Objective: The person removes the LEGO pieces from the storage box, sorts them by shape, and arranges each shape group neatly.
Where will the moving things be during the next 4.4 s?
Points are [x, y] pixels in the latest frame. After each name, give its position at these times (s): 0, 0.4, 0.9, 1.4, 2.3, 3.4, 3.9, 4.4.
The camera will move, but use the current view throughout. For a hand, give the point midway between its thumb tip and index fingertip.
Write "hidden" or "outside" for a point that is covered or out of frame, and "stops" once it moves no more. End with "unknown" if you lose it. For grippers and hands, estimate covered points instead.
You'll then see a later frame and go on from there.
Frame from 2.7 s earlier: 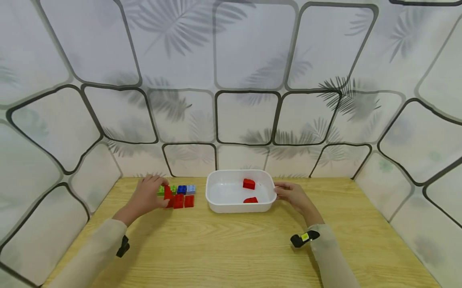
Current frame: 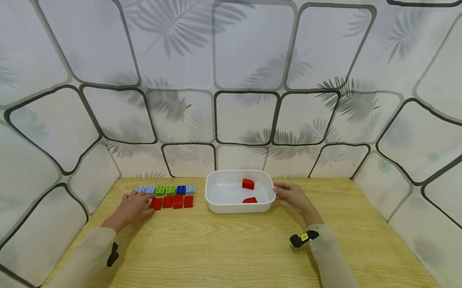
left hand: [156, 205] [156, 204] [157, 202] [171, 187] [236, 184] [250, 200] [250, 199] [244, 195]

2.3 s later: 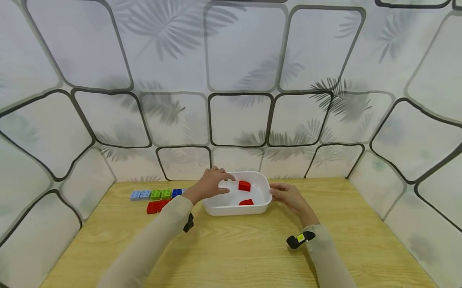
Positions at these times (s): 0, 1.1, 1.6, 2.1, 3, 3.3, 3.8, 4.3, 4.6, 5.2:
red curved LEGO brick: [246, 202] [246, 202] [247, 201] [240, 197] [238, 196] [238, 196] [235, 189] [221, 183] [206, 180] [172, 185]
left hand: [232, 186] [247, 202] [246, 201] [240, 197] [238, 197] [238, 196] [235, 190] [220, 184] [206, 181] [172, 186]

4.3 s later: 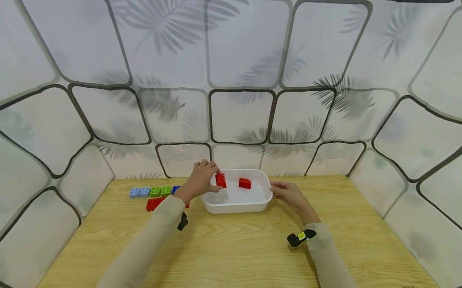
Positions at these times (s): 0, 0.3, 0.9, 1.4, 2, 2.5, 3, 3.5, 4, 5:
red curved LEGO brick: [221, 181] [206, 178] [172, 183] [152, 191] [138, 201] [140, 205] stops
left hand: [221, 182] [206, 179] [172, 184] [152, 193] [139, 203] [141, 207] [144, 207] [144, 207] [145, 207] [157, 193]

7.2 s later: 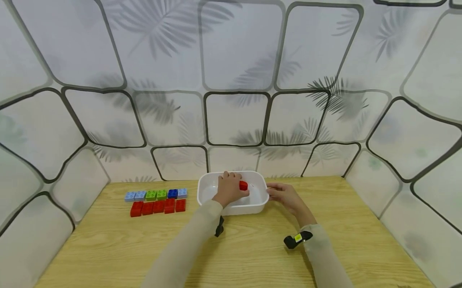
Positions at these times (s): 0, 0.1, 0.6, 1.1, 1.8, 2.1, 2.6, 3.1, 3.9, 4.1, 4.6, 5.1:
red curved LEGO brick: [243, 186] [243, 186] [245, 186] [245, 189] [244, 190] [242, 190] [242, 190] [242, 189] [216, 179] [200, 177] [166, 184] [139, 192]
left hand: [244, 185] [244, 186] [247, 188] [246, 191] [244, 193] [243, 192] [241, 191] [242, 189] [216, 179] [201, 178] [167, 185] [140, 193]

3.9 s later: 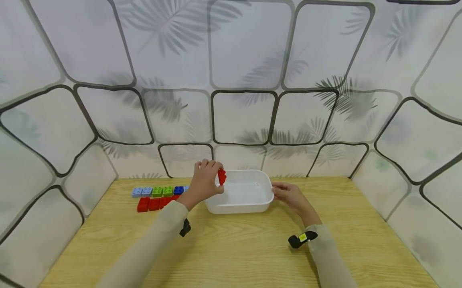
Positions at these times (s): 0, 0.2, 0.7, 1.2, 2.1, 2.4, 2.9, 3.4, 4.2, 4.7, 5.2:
red curved LEGO brick: [222, 177] [206, 175] [172, 182] [146, 188] [133, 197] [133, 200] [131, 203] stops
left hand: [222, 177] [207, 175] [173, 182] [147, 189] [134, 197] [133, 199] [130, 203] [128, 205] [130, 205] stops

